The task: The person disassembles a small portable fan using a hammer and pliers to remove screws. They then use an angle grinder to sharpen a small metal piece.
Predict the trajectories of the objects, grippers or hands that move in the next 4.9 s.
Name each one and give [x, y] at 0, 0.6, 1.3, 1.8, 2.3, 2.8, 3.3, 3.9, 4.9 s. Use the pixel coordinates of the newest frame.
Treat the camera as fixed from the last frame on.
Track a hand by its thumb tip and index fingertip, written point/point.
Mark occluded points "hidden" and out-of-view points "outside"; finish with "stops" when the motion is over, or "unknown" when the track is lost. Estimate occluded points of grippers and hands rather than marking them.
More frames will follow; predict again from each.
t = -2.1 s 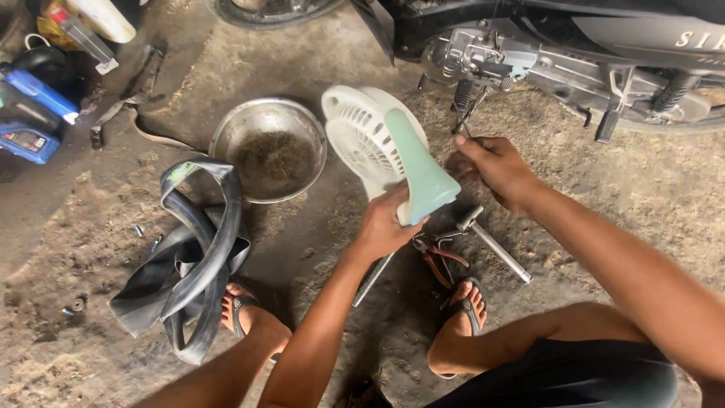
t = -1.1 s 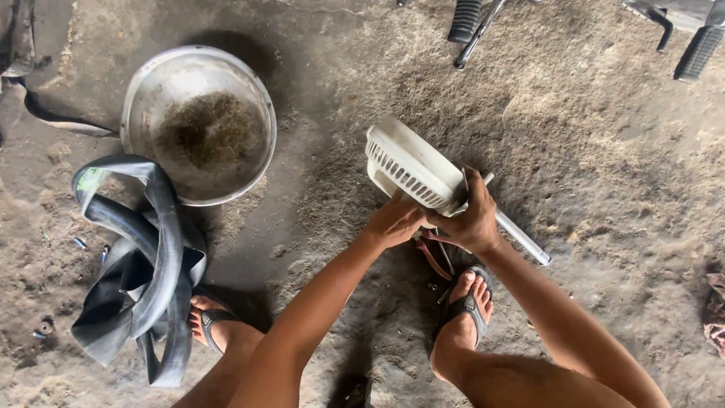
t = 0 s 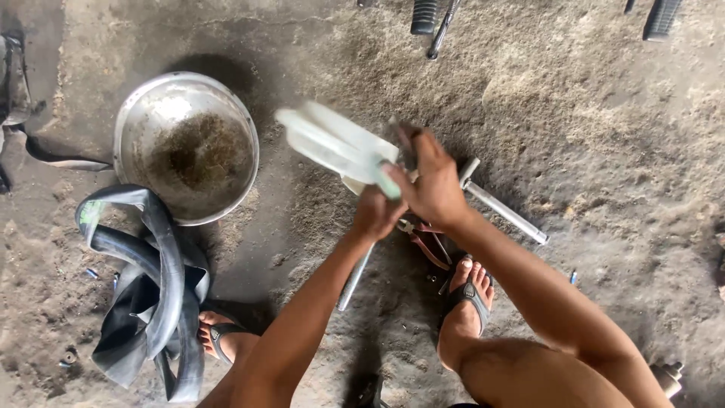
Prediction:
white and mint-green portable fan: [343, 147] [333, 187] [309, 176] [305, 174] [300, 169] [299, 176] [280, 201] [262, 245] [279, 242]
small dark-handled screwdriver: hidden [358, 232] [382, 242] [382, 245] [381, 244] [382, 242] [328, 258] [275, 364] [292, 355]
left hand: [410, 195]/[409, 195] [275, 183]/[290, 169] [304, 173]/[308, 176] [314, 192]/[318, 192] [326, 201]/[333, 181] [314, 195]/[317, 183] [220, 205]/[239, 173] [190, 264]/[219, 213] [199, 259]/[217, 218]
right hand: [385, 161]/[401, 146] [373, 255]/[368, 240] [370, 246]/[369, 249] [366, 257]/[377, 253] [367, 263]/[377, 259] [367, 255]/[377, 257] [337, 270]/[335, 250] [316, 384]/[310, 388] [317, 373]/[317, 358]

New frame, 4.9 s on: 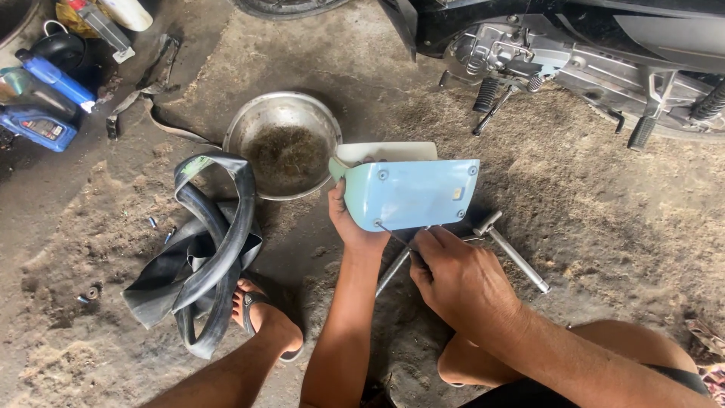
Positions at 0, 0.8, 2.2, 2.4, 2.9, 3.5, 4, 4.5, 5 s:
white and mint-green portable fan: [399, 186] [396, 195] [391, 189] [399, 192] [386, 192] [409, 202] [421, 206] [419, 201] [390, 193]
left hand: [341, 183]/[365, 160] [356, 183]/[374, 168] [356, 183]/[373, 161] [354, 183]/[375, 161] [361, 185]/[371, 174] [356, 182]/[385, 168] [362, 182]/[383, 176] [367, 184]/[393, 166] [360, 185]/[379, 170]
right hand: [420, 262]/[424, 249] [416, 273]/[417, 277] [443, 269]/[439, 265] [446, 305]/[426, 271] [438, 300]/[418, 285] [432, 268]/[431, 270] [463, 337]/[429, 291] [461, 333]/[434, 297] [432, 270]/[428, 264]

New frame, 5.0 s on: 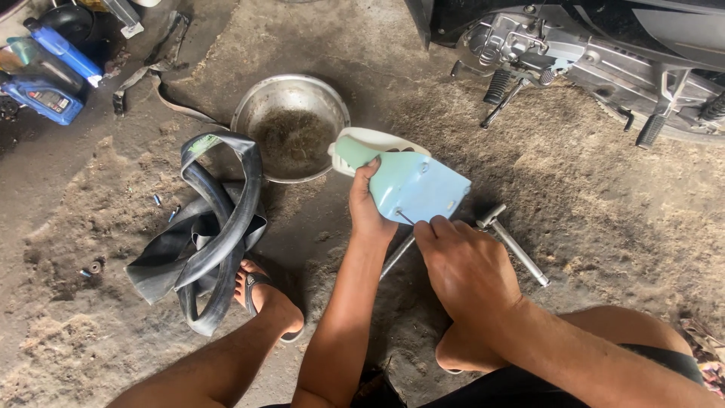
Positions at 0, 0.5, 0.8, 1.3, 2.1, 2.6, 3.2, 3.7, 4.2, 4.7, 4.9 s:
white and mint-green portable fan: [400, 176] [370, 168] [352, 163] [347, 165] [359, 171] [366, 181] [380, 186] [362, 182] [353, 184] [340, 185] [341, 181]
small dark-handled screwdriver: [409, 220] [421, 221] [413, 218] [414, 224] [403, 220] [397, 220] [423, 175] stops
left hand: [371, 166]/[389, 153] [364, 158]/[369, 162] [366, 160]/[367, 168] [360, 158]/[363, 165] [360, 162]/[363, 170] [365, 164]/[366, 170] [372, 159]/[376, 165] [380, 159]/[383, 173] [384, 157]/[395, 174] [386, 164]/[390, 167] [373, 162]/[379, 169]
right hand: [440, 252]/[436, 246] [410, 230]/[435, 226] [430, 232]/[442, 233] [423, 234]/[416, 226] [421, 236]/[426, 228] [424, 239]/[413, 220] [396, 220]/[420, 156] [411, 233]/[433, 147] [419, 230]/[431, 143] [425, 234]/[428, 141] [416, 233]/[423, 138]

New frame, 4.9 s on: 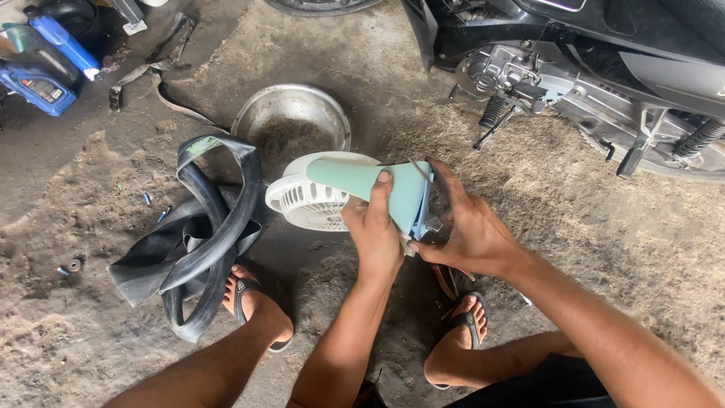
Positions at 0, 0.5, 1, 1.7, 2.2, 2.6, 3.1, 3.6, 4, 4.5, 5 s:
white and mint-green portable fan: [349, 190] [351, 191] [329, 182] outside [385, 49] [396, 25] [456, 20] [460, 20] [448, 54] [432, 142] [404, 165]
small dark-handled screwdriver: [432, 187] [435, 188] [445, 185] [451, 98] [464, 140] [478, 183] [463, 194] hidden hidden hidden hidden
left hand: [384, 173]/[387, 181] [386, 173]/[390, 181] [421, 173]/[412, 190] [480, 113]/[425, 125] [422, 94]/[395, 117] [420, 62]/[398, 90] [463, 73]/[435, 101] [460, 89]/[440, 102] [440, 116]/[416, 137] [397, 220]/[399, 208] [389, 225]/[390, 213]
right hand: [418, 245]/[430, 154] [425, 249]/[440, 161] [425, 254]/[447, 161] [381, 165]/[443, 105] [463, 165]/[436, 181] [508, 191]/[476, 179] [447, 190]/[462, 193] [457, 166]/[428, 182] [517, 171]/[494, 182] [432, 203]/[419, 210] [415, 193]/[411, 199]

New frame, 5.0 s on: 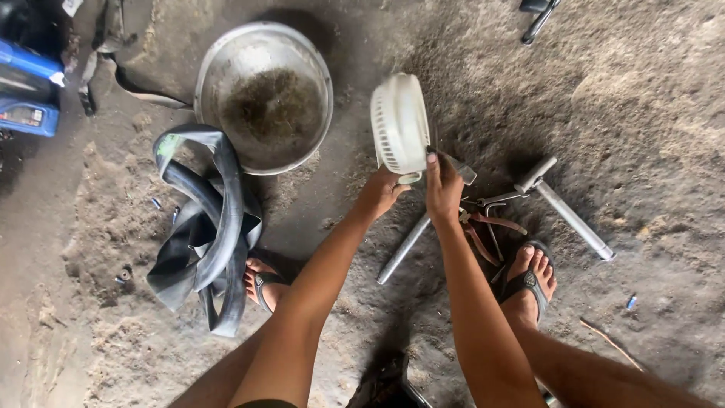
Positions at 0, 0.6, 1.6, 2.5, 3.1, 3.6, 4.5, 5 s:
small dark-handled screwdriver: hidden [455, 154] [436, 182] [318, 335] [324, 333] [320, 336] [313, 357] [323, 379]
left hand: [411, 186]/[411, 170] [373, 225]/[367, 220] [343, 141]/[347, 137] [219, 322]/[260, 302] [231, 338]/[255, 329] [234, 338]/[253, 329] [213, 378]/[237, 351] [226, 343]/[250, 319]
right hand: [429, 154]/[431, 153] [448, 152]/[444, 156] [418, 167]/[402, 191] [344, 373]/[309, 315] [355, 365]/[318, 312] [347, 373]/[315, 316] [338, 387]/[302, 330] [330, 395]/[294, 358]

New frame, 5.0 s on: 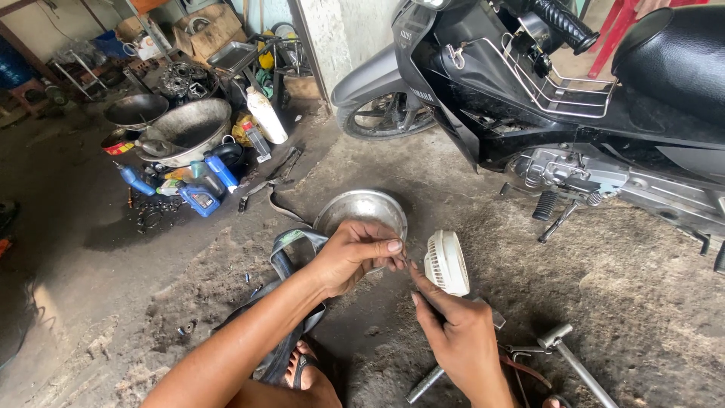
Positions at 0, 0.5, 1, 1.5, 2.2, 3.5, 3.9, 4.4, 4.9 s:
small dark-handled screwdriver: [420, 289] [417, 283] [420, 276] [422, 272] hidden hidden hidden hidden hidden
left hand: [396, 247]/[401, 249] [389, 241]/[396, 243] [378, 236]/[383, 234] [376, 233]/[387, 230] [379, 202]/[379, 203] unknown
right hand: [418, 305]/[414, 270] [416, 302]/[412, 266] [416, 292]/[416, 260] [417, 289]/[418, 257] [423, 257]/[415, 235] [61, 288]/[84, 293] outside outside unknown

